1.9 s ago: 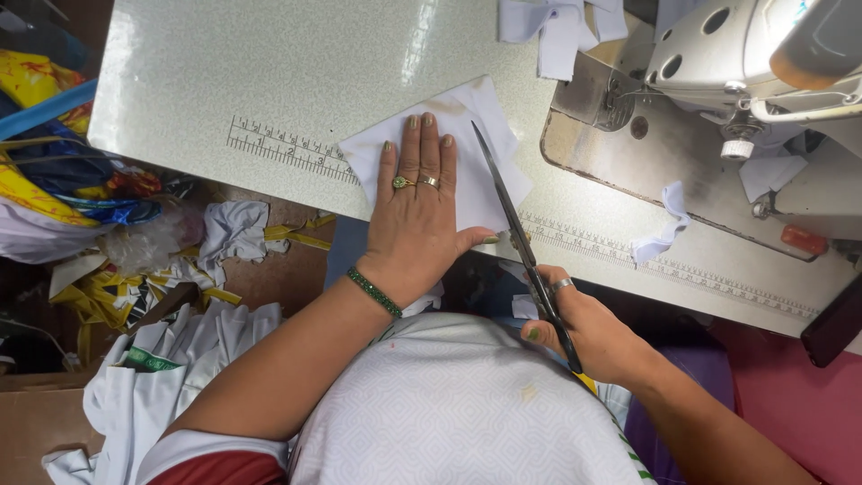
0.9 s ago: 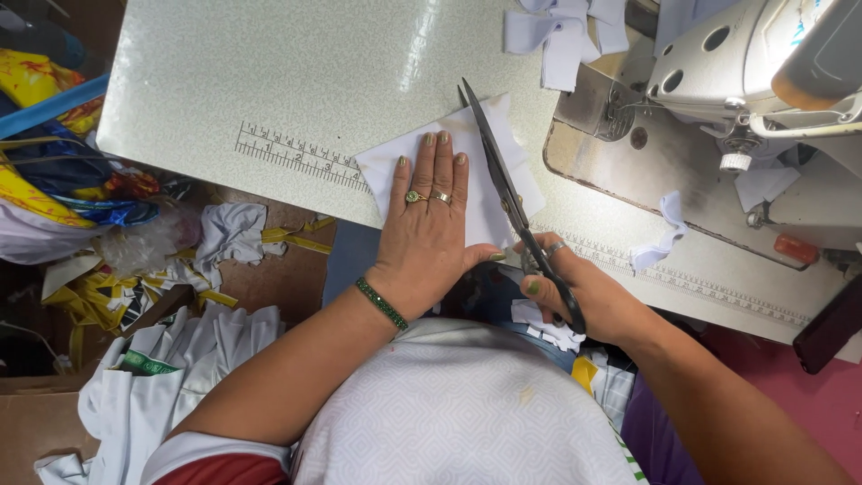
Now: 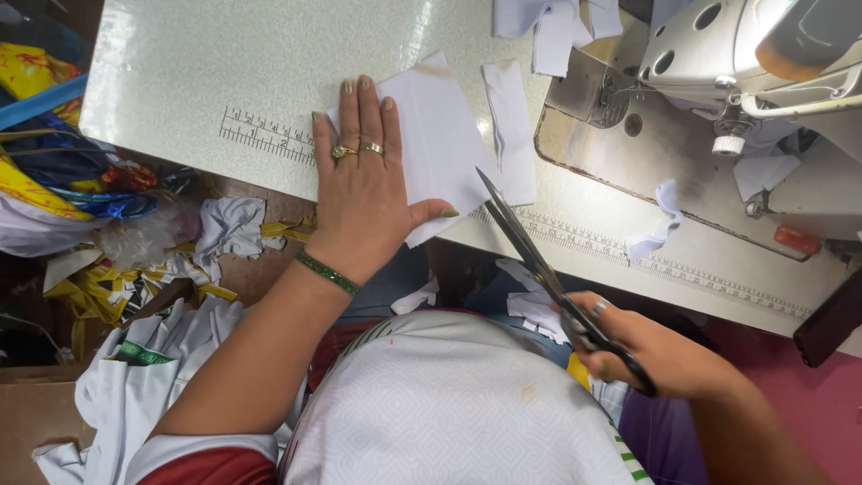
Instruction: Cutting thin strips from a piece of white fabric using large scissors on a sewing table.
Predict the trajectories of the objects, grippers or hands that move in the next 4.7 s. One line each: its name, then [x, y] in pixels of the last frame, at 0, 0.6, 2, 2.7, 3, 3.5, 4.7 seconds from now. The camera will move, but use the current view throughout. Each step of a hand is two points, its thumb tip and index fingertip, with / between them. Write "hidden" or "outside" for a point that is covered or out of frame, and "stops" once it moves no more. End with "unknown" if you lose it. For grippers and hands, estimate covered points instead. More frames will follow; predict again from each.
large black scissors: [541, 269] [515, 258] [483, 201] [584, 235] [591, 189] [518, 255] [498, 248]
small folded white fabric piece: [420, 145] [423, 154] [435, 160] [394, 130] [390, 129] [419, 155] [434, 166]
thin white fabric strip: [510, 132] [510, 132] [510, 132] [510, 132] [543, 60] hidden hidden
thin white fabric strip: hidden hidden hidden [480, 132] [525, 68] hidden hidden
left hand: [454, 208]/[388, 97] [464, 215]/[393, 107] [464, 226]/[403, 116] [411, 173]/[359, 89] [421, 189]/[358, 96] [456, 221]/[387, 117] [463, 232]/[396, 125]
right hand: [585, 358]/[561, 334] [515, 340]/[523, 276] [497, 275]/[491, 250] [616, 306]/[607, 264] [606, 266]/[601, 235] [541, 343]/[535, 279] [492, 330]/[505, 274]

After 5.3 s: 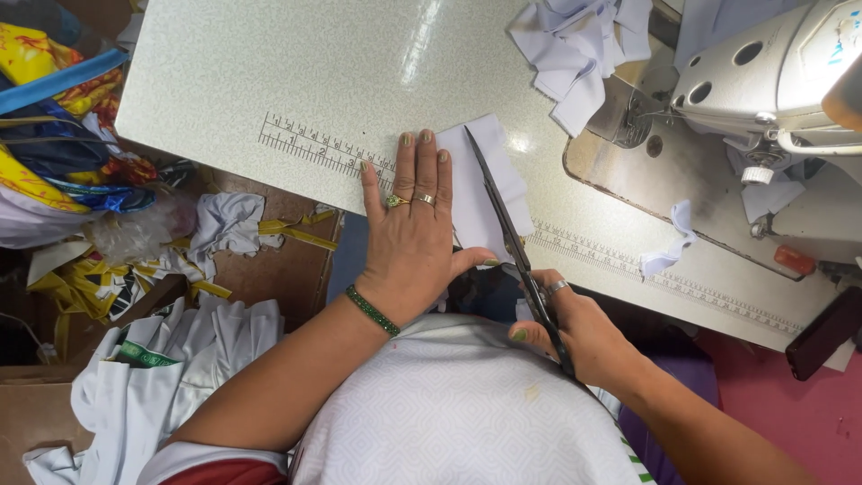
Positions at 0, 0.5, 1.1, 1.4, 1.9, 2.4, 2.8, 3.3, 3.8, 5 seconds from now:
large black scissors: [516, 245] [509, 224] [720, 283] [739, 259] [726, 232] [736, 227] [732, 227] [749, 250] [755, 255] [775, 272]
small folded white fabric piece: [465, 191] [467, 191] [238, 110] stops
thin white fabric strip: hidden [509, 178] [509, 178] [592, 101] hidden hidden hidden hidden hidden hidden
pile of white fabric strips: [579, 51] [579, 51] [579, 51] outside outside outside outside outside stops
long white fabric remnant: hidden hidden hidden outside outside outside outside outside [722, 229] [431, 165]
left hand: [494, 257]/[445, 151] [489, 256]/[447, 151] [466, 199]/[478, 124] [610, 71]/[626, 46] outside outside outside [654, 217]/[696, 202] [707, 316]/[726, 305] [366, 42]/[349, 54]
right hand: [509, 326]/[519, 290] [512, 302]/[516, 269] [707, 350]/[720, 314] [708, 318]/[752, 287] [719, 302]/[752, 277] [731, 293]/[766, 271] [732, 297]/[766, 272] [769, 314]/[789, 290] [779, 326]/[795, 300] [563, 341]/[563, 329]

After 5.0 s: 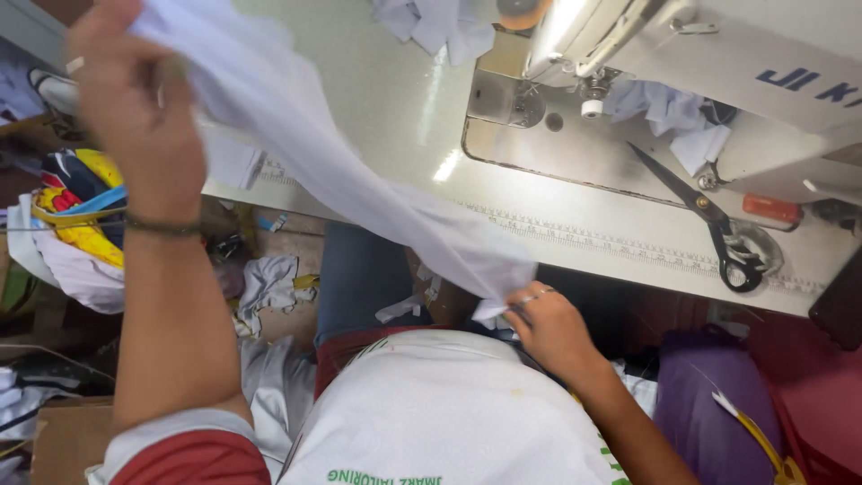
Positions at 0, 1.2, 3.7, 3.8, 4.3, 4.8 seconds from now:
long white fabric remnant: [330, 162] [333, 127] [213, 294] [277, 281] hidden hidden
irregular white fabric remnant: [657, 105] [657, 105] [617, 113] [603, 136] [590, 195] [394, 165]
left hand: [172, 51]/[174, 63] [324, 164]/[323, 160] [192, 266]/[164, 232] [273, 260]/[272, 228] [533, 221]/[543, 218] [338, 16]/[310, 32]
right hand: [507, 315]/[508, 305] [403, 152]/[404, 140] [660, 111]/[678, 107] [625, 186]/[625, 179] [616, 286]/[620, 275] [550, 139]/[549, 136]

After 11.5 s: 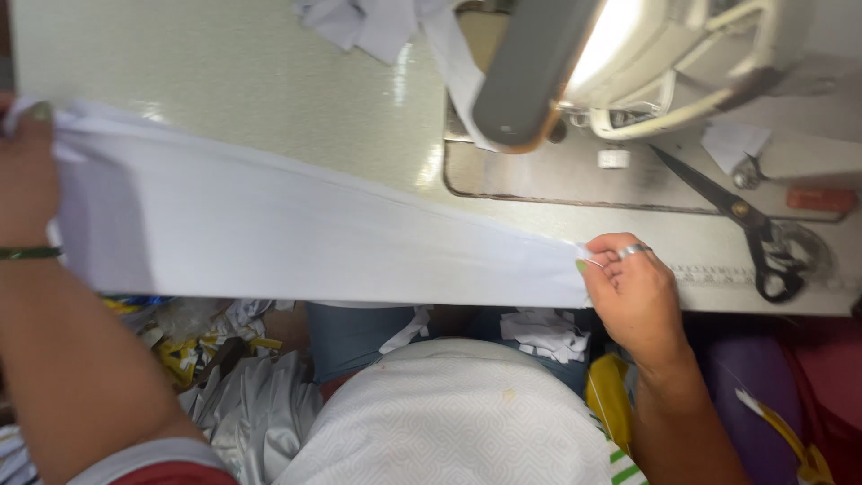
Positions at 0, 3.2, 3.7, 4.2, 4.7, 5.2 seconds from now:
large rectangular white fabric: [296, 226] hidden [347, 263] [360, 204] [373, 198] [358, 218]

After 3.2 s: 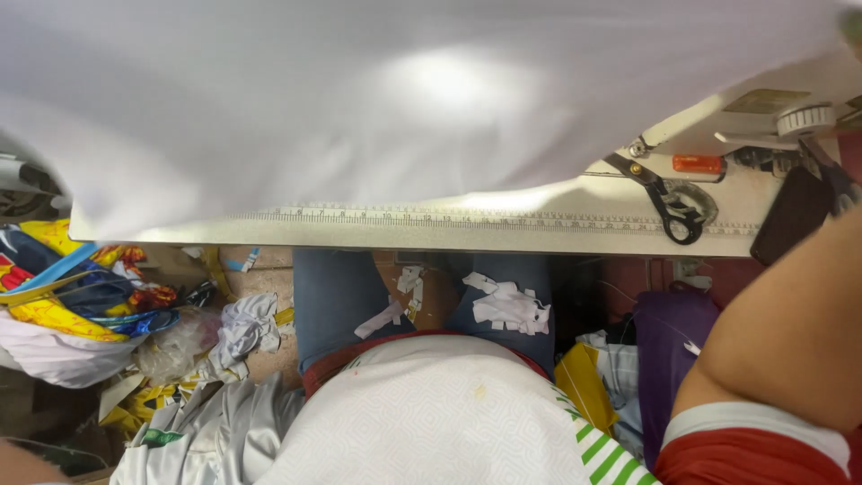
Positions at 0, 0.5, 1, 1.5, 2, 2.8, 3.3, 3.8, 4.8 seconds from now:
large rectangular white fabric: hidden [329, 200] [340, 170] [350, 162] [338, 181] [340, 188] [330, 191] [288, 190] [413, 189]

